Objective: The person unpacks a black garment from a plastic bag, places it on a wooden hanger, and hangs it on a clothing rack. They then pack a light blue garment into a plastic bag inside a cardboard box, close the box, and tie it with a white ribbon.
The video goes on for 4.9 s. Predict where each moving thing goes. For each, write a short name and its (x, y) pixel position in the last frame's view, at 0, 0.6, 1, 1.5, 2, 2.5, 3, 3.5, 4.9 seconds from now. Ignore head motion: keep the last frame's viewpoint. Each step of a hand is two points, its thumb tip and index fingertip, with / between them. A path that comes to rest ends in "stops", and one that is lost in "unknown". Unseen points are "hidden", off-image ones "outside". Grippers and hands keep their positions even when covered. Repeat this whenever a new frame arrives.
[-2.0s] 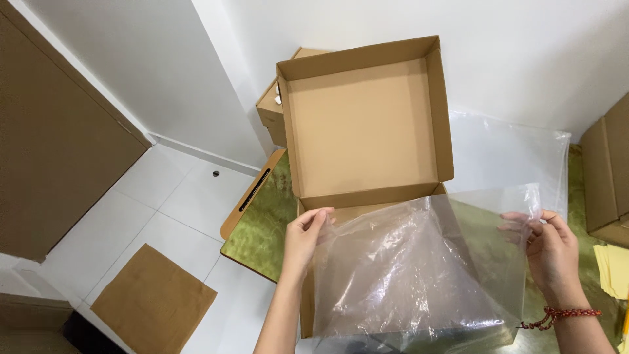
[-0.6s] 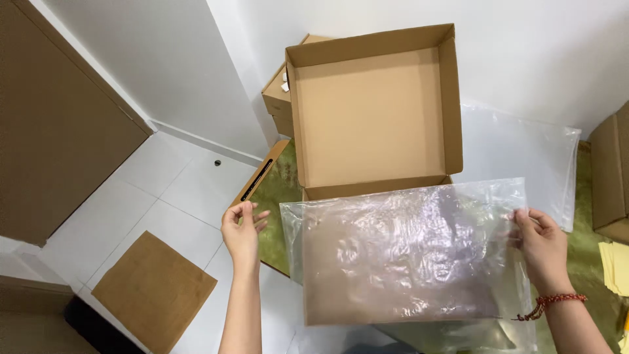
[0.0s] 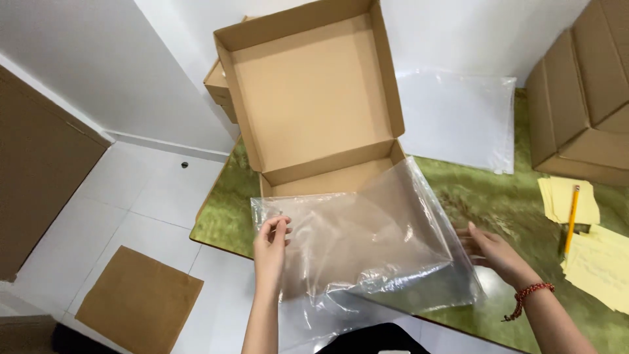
clear plastic zip bag: (364, 256) (370, 271) (379, 288) (375, 284) (373, 283) (368, 283) (377, 292) (384, 297) (368, 281)
left hand: (283, 223)/(289, 223) (497, 347)/(490, 319) (490, 337)/(489, 339) (480, 342)/outside (479, 341)/outside (472, 349)/outside (454, 348)/(452, 353) outside (471, 353)/(469, 353)
right hand: (469, 227)/(453, 237) (492, 304)/(478, 286) (480, 306)/(484, 303) (469, 325)/outside (462, 323)/(492, 344) (461, 330)/(483, 347) (468, 312)/(489, 345) (476, 321)/(454, 335) (459, 317)/(481, 338)

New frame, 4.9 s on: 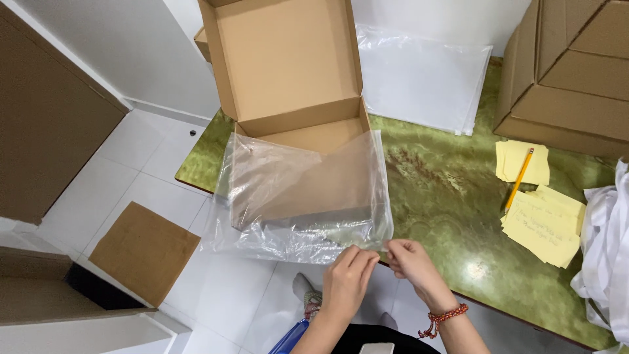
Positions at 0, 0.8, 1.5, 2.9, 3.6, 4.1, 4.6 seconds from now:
clear plastic zip bag: (303, 200) (302, 199) (292, 195) (276, 195) (323, 215) (370, 222) (481, 132)
left hand: (375, 258)/(374, 258) (360, 246)/(357, 250) (313, 231)/(317, 237) (269, 218)/(272, 233) (250, 240)/(243, 235) (267, 258)/(254, 233) (414, 189)/(451, 154)
right hand: (384, 241)/(397, 257) (372, 237)/(370, 246) (322, 230)/(324, 231) (394, 187)/(390, 161) (388, 228)/(384, 232) (472, 248)/(453, 222) (519, 208)/(567, 160)

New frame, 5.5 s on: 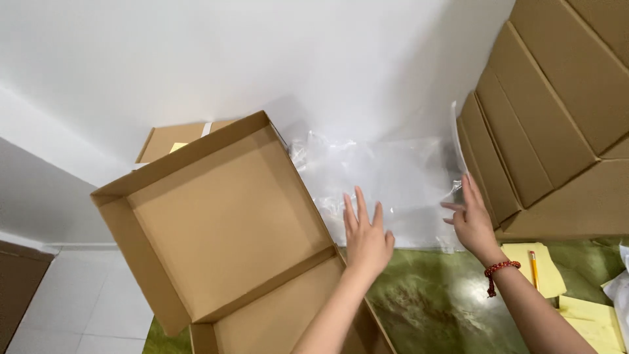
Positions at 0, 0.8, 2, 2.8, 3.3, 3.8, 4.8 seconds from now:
plain cardboard mailer box: (251, 265) (251, 265) (298, 337) outside (320, 348) outside (374, 338)
left hand: (388, 234)/(379, 206) (353, 282)/(359, 272) outside outside outside outside outside
right hand: (461, 215)/(466, 175) (366, 188)/(371, 170) (356, 312)/(353, 283) outside outside outside (490, 312)/(477, 284)

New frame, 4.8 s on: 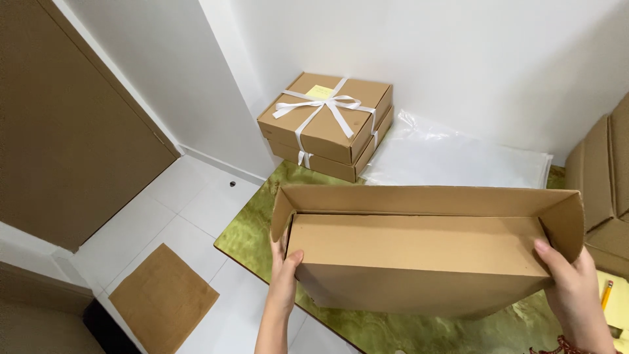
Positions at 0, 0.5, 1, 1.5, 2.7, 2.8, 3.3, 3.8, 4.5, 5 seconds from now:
plain cardboard mailer box: (421, 251) (423, 250) (420, 260) (417, 265) (592, 227) outside hidden hidden hidden hidden
left hand: (300, 251)/(280, 219) (297, 255)/(290, 224) (298, 256)/(289, 228) (295, 258)/(292, 231) (381, 258)/(340, 212) (439, 230)/(391, 187) unknown
right hand: (539, 244)/(535, 227) (590, 277)/(554, 240) (582, 281)/(548, 213) (549, 265)/(551, 236) outside outside unknown

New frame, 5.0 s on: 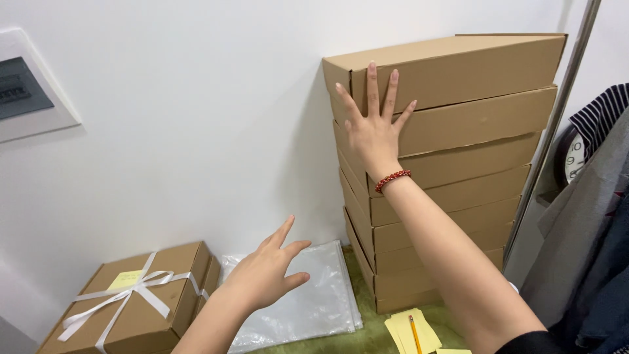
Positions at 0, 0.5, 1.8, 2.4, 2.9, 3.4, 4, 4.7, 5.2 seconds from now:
plain cardboard mailer box: (437, 74) (388, 89) hidden hidden hidden hidden hidden hidden hidden
cardboard gift box: (133, 300) (133, 300) (133, 300) (123, 325) outside outside outside outside outside
yellow paper note: (125, 280) (125, 280) (125, 280) (125, 280) (125, 280) (125, 280) (125, 280) outside outside
left hand: (304, 277)/(307, 247) outside/(230, 326) outside outside outside outside outside outside outside
right hand: (351, 121)/(337, 83) (357, 152)/(399, 128) (175, 313)/(181, 328) (184, 329)/(196, 328) outside outside outside outside outside

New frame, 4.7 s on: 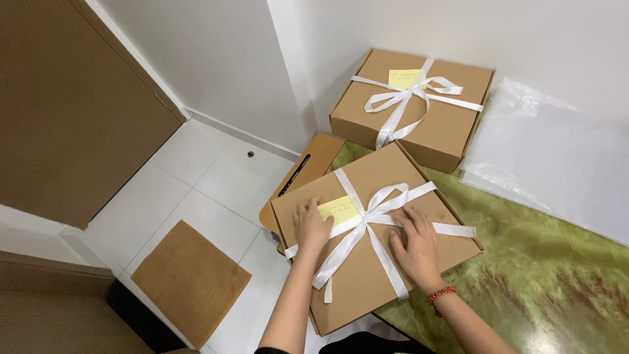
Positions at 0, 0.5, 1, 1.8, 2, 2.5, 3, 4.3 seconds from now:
yellow paper note: (337, 210) (336, 210) (378, 185) outside outside outside hidden hidden
left hand: (332, 218)/(319, 201) (329, 218)/(319, 212) (350, 192)/(345, 179) outside outside (542, 283)/(542, 285) (336, 276)/(330, 265) (210, 222)/(211, 211)
right hand: (393, 234)/(393, 218) (393, 233)/(393, 220) (404, 232)/(404, 215) outside outside outside (414, 222)/(412, 213) (617, 196)/(606, 198)

